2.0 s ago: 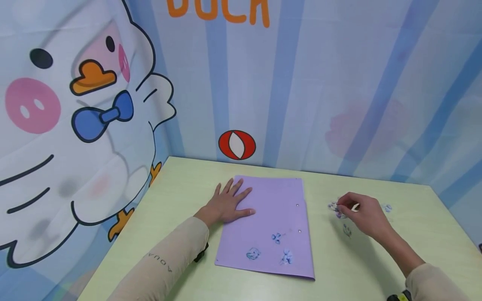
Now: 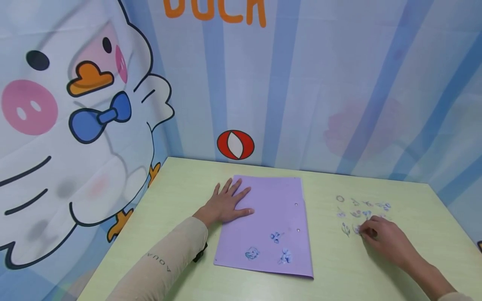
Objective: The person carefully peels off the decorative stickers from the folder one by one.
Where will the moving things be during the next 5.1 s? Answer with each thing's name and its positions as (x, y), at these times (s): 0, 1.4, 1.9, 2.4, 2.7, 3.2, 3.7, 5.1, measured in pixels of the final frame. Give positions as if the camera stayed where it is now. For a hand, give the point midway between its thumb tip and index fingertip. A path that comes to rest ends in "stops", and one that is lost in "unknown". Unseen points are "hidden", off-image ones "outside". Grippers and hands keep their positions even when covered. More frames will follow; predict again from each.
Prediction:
right hand: (349, 227) (302, 213) (278, 224) (274, 231) (274, 231) (274, 230) (274, 228) (278, 224)

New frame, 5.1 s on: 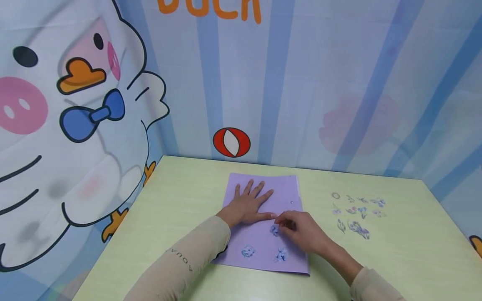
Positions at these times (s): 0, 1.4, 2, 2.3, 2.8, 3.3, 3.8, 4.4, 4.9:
small blue flower sprig sticker: (275, 230) (345, 213) (376, 223) (378, 228) stops
right hand: (275, 221) (342, 206) (367, 218) (367, 223) stops

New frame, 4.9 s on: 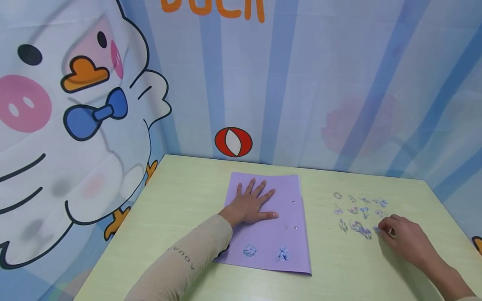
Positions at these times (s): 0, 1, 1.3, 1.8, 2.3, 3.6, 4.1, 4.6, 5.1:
blue blossom sticker: (283, 254) (283, 254) (283, 254) (283, 254) (283, 254) (283, 256) (282, 255) (287, 253) (296, 235)
right hand: (366, 226) (344, 218) (327, 214) (303, 216) (284, 232) (279, 242) (280, 239) (286, 240) (299, 227)

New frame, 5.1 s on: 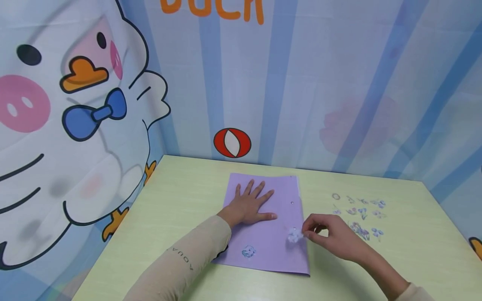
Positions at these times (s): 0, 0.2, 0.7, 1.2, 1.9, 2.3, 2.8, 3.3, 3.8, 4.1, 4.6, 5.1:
blue blossom sticker: (294, 236) (300, 231) (338, 209) (374, 208) (391, 230) (392, 234) stops
right hand: (298, 228) (304, 222) (335, 202) (369, 200) (384, 217) (382, 220) (379, 216) (348, 208) (321, 204) (308, 204) (284, 211) (265, 224)

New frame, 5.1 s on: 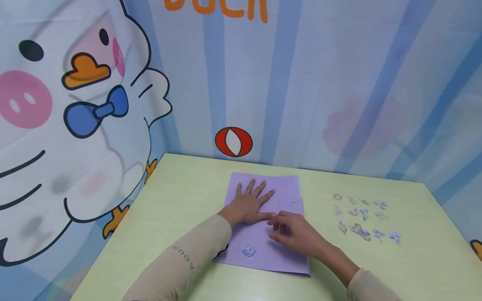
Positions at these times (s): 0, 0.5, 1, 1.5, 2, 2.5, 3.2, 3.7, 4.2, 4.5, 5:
round blue flower sticker: (249, 251) (249, 251) (248, 251) (247, 252) (249, 252) (255, 246) (293, 234) (339, 222) (360, 243) (362, 248) (364, 250)
right hand: (266, 224) (251, 237) (249, 240) (248, 240) (249, 240) (258, 236) (292, 220) (331, 215) (350, 232) (352, 236) (352, 240)

